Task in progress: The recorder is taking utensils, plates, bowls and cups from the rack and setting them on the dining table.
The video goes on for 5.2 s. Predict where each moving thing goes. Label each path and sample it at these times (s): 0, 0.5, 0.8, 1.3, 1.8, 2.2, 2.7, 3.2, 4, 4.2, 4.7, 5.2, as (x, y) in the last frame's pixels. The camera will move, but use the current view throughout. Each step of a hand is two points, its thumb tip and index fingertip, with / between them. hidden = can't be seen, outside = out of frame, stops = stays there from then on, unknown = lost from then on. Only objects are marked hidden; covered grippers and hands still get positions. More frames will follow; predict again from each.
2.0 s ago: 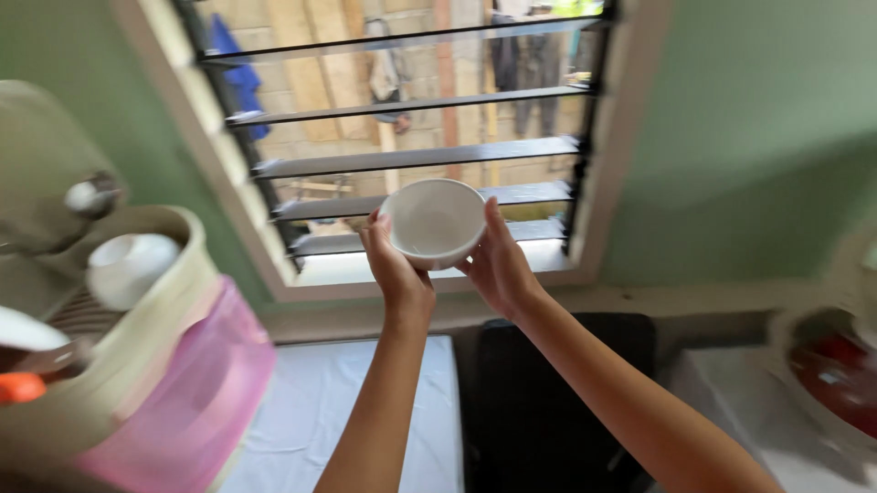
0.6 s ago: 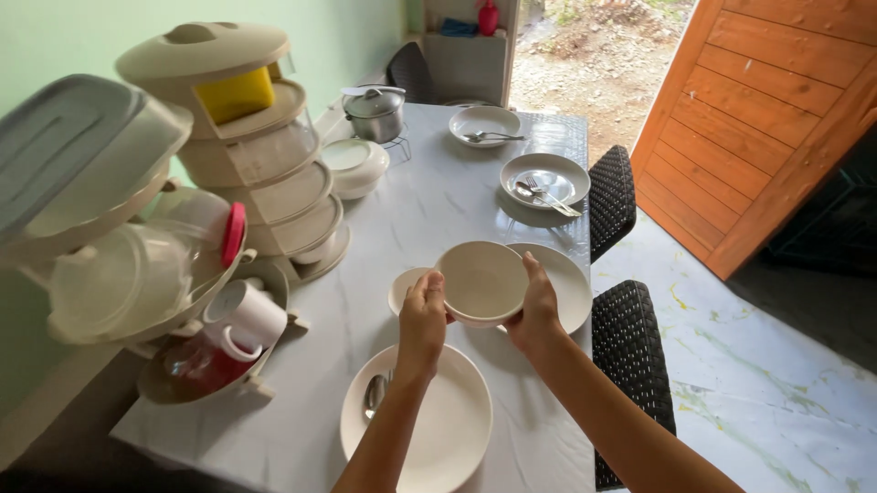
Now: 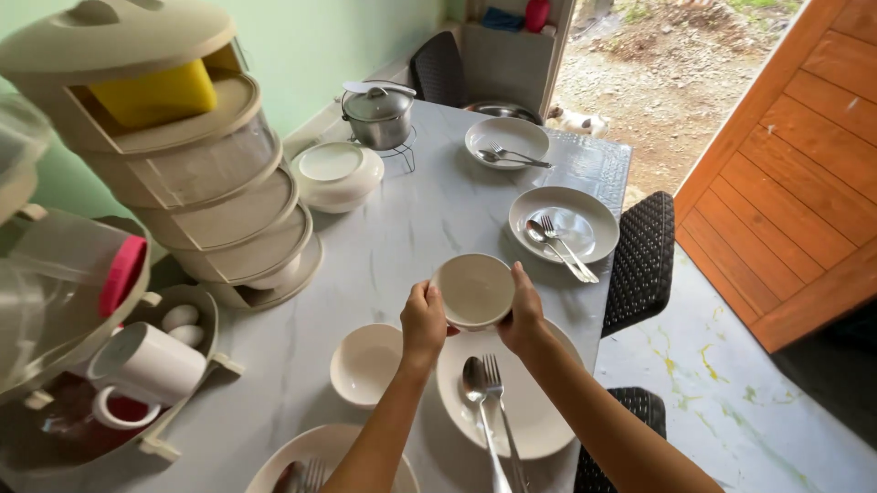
small white bowl: (474, 290) (464, 252) stops
left hand: (432, 285)/(441, 285) (437, 253)/(434, 253) (437, 263)/(431, 253) (431, 253)/(420, 249) (378, 275)/(381, 261) (225, 353)/(232, 334) outside unknown
right hand: (520, 265)/(497, 267) (499, 236)/(486, 245) (498, 229)/(479, 243) (502, 227)/(493, 237) (449, 215)/(441, 218) (262, 290)/(250, 291) outside unknown

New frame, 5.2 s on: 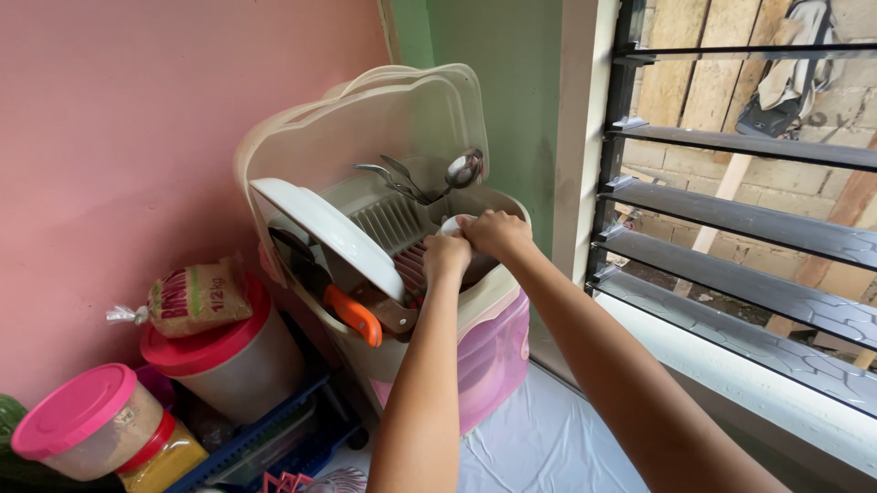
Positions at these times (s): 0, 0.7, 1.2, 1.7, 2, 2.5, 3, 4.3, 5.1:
small white bowl: (456, 229) (453, 206) (463, 298) outside hidden hidden hidden hidden hidden
left hand: (458, 231)/(433, 245) (386, 205)/(430, 202) (380, 282)/(415, 270) outside unknown
right hand: (458, 215)/(483, 230) (461, 240)/(471, 163) (472, 389)/(558, 287) outside unknown

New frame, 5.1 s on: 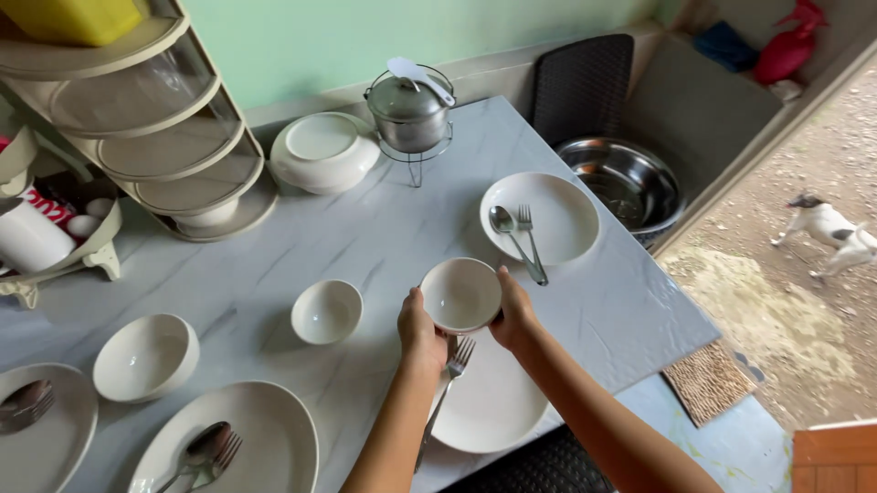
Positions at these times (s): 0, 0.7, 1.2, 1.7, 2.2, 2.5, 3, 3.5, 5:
small white bowl: (460, 294) (442, 241) stops
medium white bowl: (145, 357) (145, 357) (145, 357) (145, 357) (150, 360) (158, 356) (270, 257) (311, 254) (304, 253)
left hand: (412, 292)/(426, 285) (408, 236)/(416, 237) (382, 236)/(383, 241) (166, 339)/(137, 349) (106, 399)/(114, 393) (118, 393)/(125, 386) (241, 280)/(244, 278) (283, 266)/(289, 276) (98, 337)/(109, 343)
right hand: (504, 268)/(484, 275) (469, 215)/(458, 229) (440, 221)/(446, 209) (219, 312)/(230, 298) (189, 340)/(194, 336) (199, 338)/(202, 330) (304, 248)/(305, 243) (343, 249)/(342, 255) (194, 308)/(211, 322)

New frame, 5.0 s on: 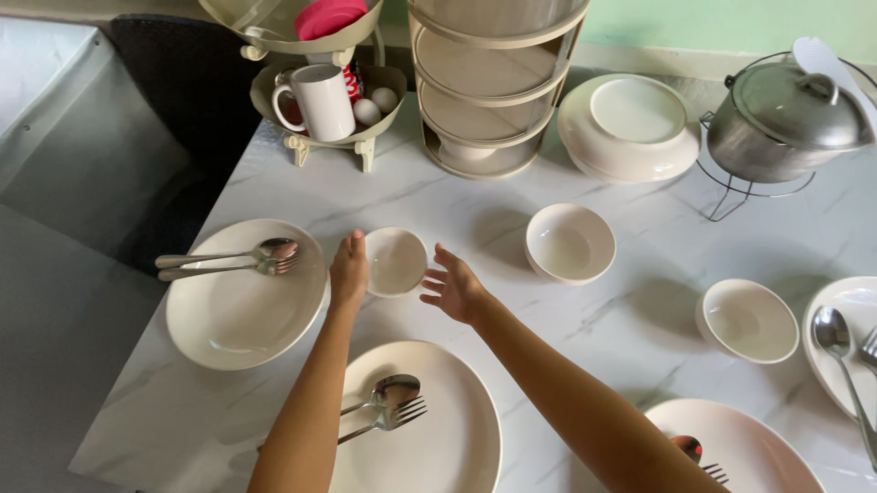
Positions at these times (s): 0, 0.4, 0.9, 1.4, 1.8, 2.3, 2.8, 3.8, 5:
medium white bowl: (570, 244) (570, 244) (575, 255) (576, 313) (572, 342) (584, 354) (584, 354) (584, 354) hidden
left hand: (357, 232)/(356, 236) (469, 213)/(453, 199) (541, 232)/(536, 242) (541, 280)/(535, 292) (537, 309)/(533, 318) (561, 324)/(529, 297) (619, 358)/(580, 311) outside outside
right hand: (438, 246)/(436, 259) (575, 300)/(573, 288) (628, 247)/(604, 249) (628, 304)/(612, 305) (626, 336)/(609, 334) (655, 345)/(661, 329) (704, 353)/(715, 315) (315, 470)/(303, 415) outside

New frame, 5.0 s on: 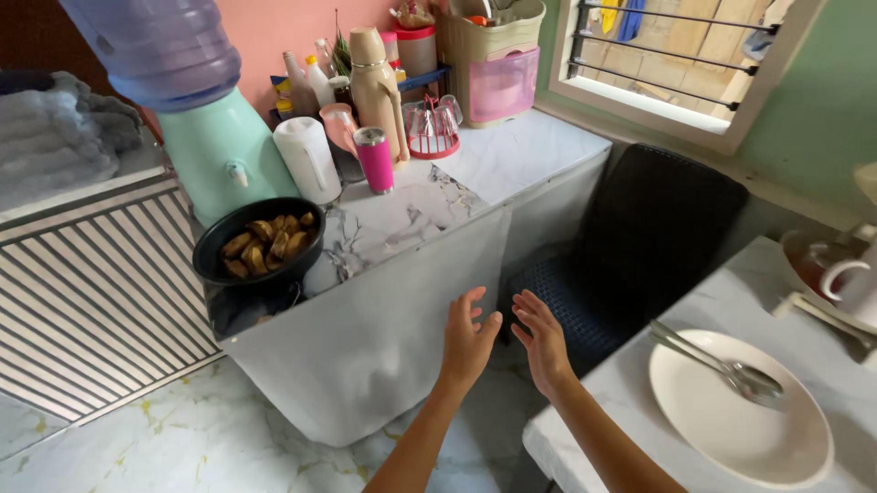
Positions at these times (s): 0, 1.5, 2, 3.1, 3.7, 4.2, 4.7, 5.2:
clear ribbed drinking glass: (440, 122) (440, 122) (440, 122) (440, 122) (440, 122) (444, 116) (444, 114) (450, 91)
left hand: (497, 315)/(482, 289) (496, 135)/(492, 124) (509, 106)/(503, 100) (473, 86)/(467, 82) (448, 104)/(439, 98) (441, 106)/(434, 100) (443, 107)/(436, 100) (441, 92)/(437, 91)
right hand: (523, 313)/(524, 290) (515, 137)/(517, 132) (526, 106)/(525, 104) (489, 86)/(487, 86) (454, 112)/(456, 107) (440, 119)/(452, 104) (441, 121)/(451, 104) (447, 93)/(456, 82)

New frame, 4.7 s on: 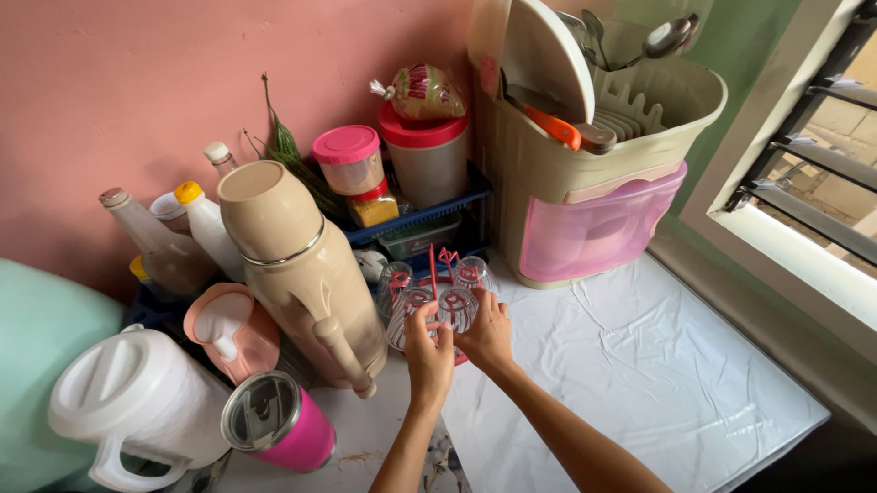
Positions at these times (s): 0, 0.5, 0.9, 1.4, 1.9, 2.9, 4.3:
clear ribbed drinking glass: (456, 308) (469, 289) (524, 329) outside outside hidden hidden
left hand: (448, 324)/(435, 304) (444, 295)/(441, 282) (503, 310)/(509, 298) outside/(743, 492) outside unknown
right hand: (446, 330)/(473, 290) (456, 306)/(485, 265) (541, 315)/(538, 316) outside outside unknown

